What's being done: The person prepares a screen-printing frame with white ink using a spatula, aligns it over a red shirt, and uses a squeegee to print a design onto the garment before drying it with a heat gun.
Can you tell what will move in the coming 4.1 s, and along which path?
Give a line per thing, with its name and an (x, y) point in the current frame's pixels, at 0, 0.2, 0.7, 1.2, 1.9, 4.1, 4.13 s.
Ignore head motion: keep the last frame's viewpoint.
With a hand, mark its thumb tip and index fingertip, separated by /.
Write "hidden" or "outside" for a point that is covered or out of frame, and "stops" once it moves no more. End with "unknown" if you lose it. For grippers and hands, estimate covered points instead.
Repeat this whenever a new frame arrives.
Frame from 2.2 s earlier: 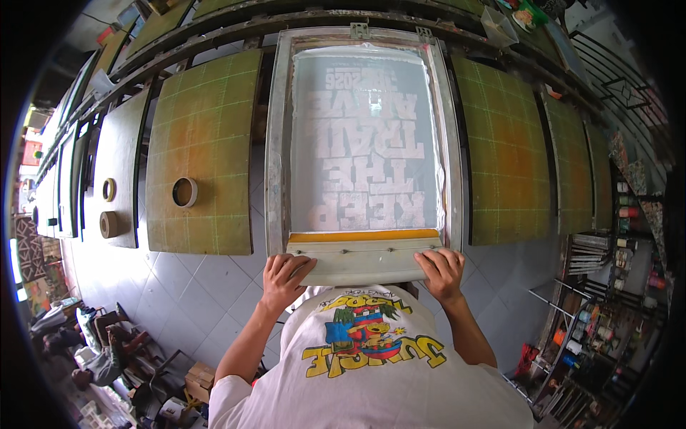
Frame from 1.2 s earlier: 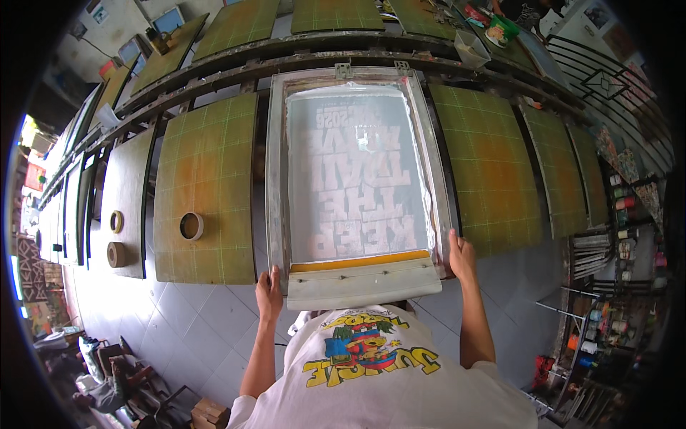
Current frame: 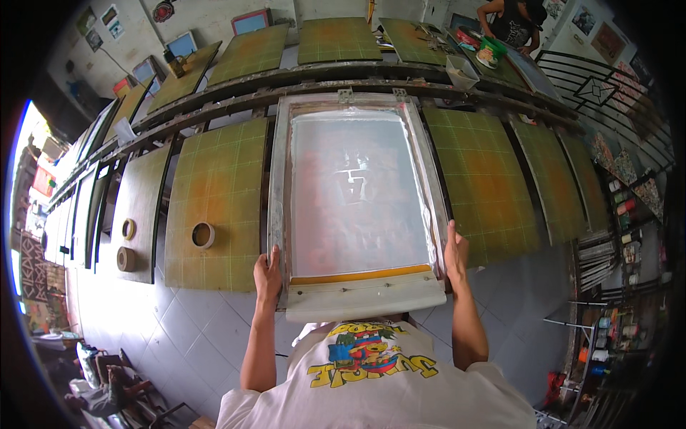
screen-printing frame: (358, 193) (369, 194) (492, 239) (558, 257) (550, 193) (552, 165) (552, 165)
squeegee with yellow blade: (364, 294) (373, 309) (459, 337) (527, 334) (558, 261) (571, 231) (571, 231)
left hand: (275, 246)/(275, 265) (285, 254)/(285, 268) (425, 267)/(411, 266) (521, 269)/(502, 269) (530, 223)/(516, 229) (424, 397)/(419, 388) (418, 396)/(413, 388)
right hand: (453, 221)/(444, 236) (472, 239)/(464, 260) (552, 317)/(538, 315) (585, 318)/(576, 320) (591, 227)/(585, 233) (483, 352)/(479, 345) (476, 352)/(472, 346)

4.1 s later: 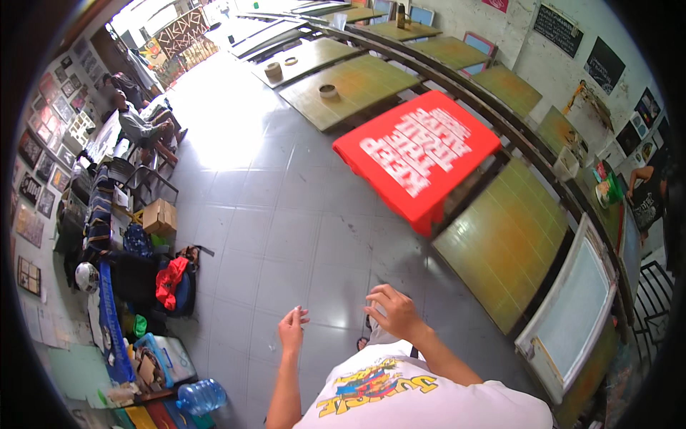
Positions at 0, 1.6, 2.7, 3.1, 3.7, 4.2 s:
brown tape roll with white core: (328, 91) (303, 46) (312, 53) stops
yellow corded heat gun: (401, 16) (401, 16) (401, 16) (401, 16) (409, 18) outside
left hand: (296, 306)/(301, 304) (225, 93)/(227, 96) (336, 19)/(334, 26) (402, 20)/(400, 20) (415, 22)/(411, 18) outside
right hand: (369, 310)/(374, 300) (305, 51)/(316, 40) (311, 61)/(330, 54) (326, 58)/(341, 58) (321, 51)/(338, 59) (325, 57)/(340, 56)

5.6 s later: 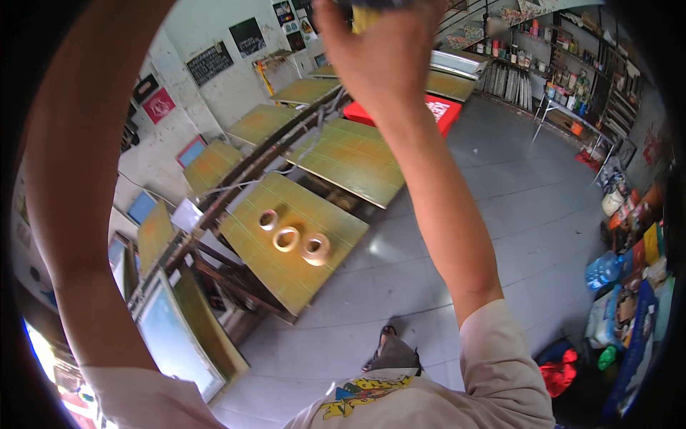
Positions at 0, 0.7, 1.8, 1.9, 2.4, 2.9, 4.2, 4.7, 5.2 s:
yellow corded heat gun: (368, 13) (568, 71) (499, 54) (505, 63) (525, 123) (536, 165) (520, 126) (504, 137) (515, 123)
right hand: outside (560, 66)/(557, 69) (497, 61)/(491, 57) (501, 69)/(495, 65) (524, 122)/(518, 123) (531, 165)/(530, 167) (478, 248)/(463, 229) (488, 267)/(478, 263) (505, 258)/(496, 262)

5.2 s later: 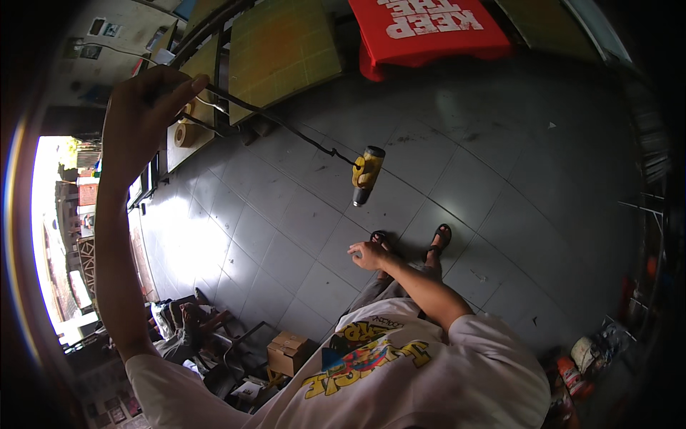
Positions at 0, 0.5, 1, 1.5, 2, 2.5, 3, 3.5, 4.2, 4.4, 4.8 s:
yellow corded heat gun: (367, 174) (396, 160) (375, 152) (358, 190) (374, 173) (355, 209) (352, 190) (351, 177) (432, 163) (513, 145) (558, 45)
left hand: (198, 85)/(184, 93) (201, 81)/(189, 89) (183, 65)/(170, 79) (168, 105)/(159, 114) (155, 128)/(148, 134) (180, 110)/(168, 118) (144, 149)/(142, 152) (148, 210)/(140, 207) (259, 285)/(256, 281) (323, 252)/(322, 249) (385, 166)/(387, 162)
right hand: (354, 254)/(351, 245) (406, 207)/(408, 194) (342, 188)/(349, 161) (381, 209)/(379, 202) (358, 182)/(357, 153) (342, 222)/(342, 218) (370, 188)/(370, 170) (367, 169)/(371, 182) (420, 170)/(421, 176) (503, 169)/(501, 166) (571, 67)/(564, 76)

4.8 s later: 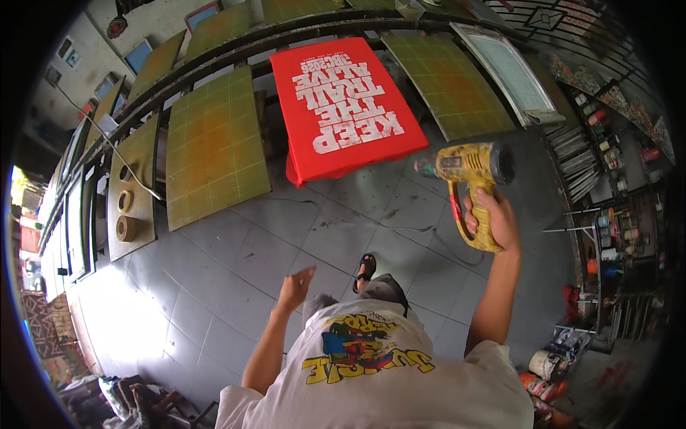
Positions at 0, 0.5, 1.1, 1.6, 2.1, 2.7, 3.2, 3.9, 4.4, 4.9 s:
yellow corded heat gun: (469, 167) (419, 102) (409, 100) (399, 103) (391, 95) (388, 97) (383, 94) (382, 95) (393, 99) (393, 104)
left hand: (312, 276)/(313, 270) (305, 170)/(302, 162) (315, 148)/(303, 136) (314, 152)/(301, 140) stops
right hand: (479, 189)/(472, 196) (431, 116)/(430, 124) (422, 112)/(423, 121) (412, 113)/(414, 122) (403, 106)/(405, 116) (401, 106)/(402, 115) (394, 105)/(393, 113) (393, 105)/(395, 114) (404, 109)/(406, 117) (404, 114)/(407, 124)

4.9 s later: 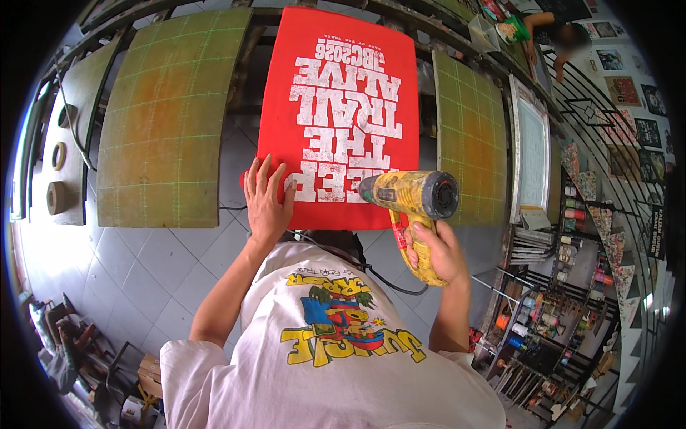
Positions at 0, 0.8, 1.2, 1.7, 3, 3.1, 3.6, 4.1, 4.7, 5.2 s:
yellow corded heat gun: (411, 194) (403, 205) (402, 207) (398, 208) (428, 208) (424, 208) (431, 201) (429, 193) (431, 186) (437, 201)
right hand: (416, 221)/(412, 231) (408, 237)/(404, 243) (406, 240)/(402, 242) (404, 238)/(400, 243) (431, 236)/(425, 244) (431, 236)/(425, 245) (434, 228)/(427, 239) (433, 218)/(425, 228) (433, 212)/(425, 222) (441, 226)/(432, 231)

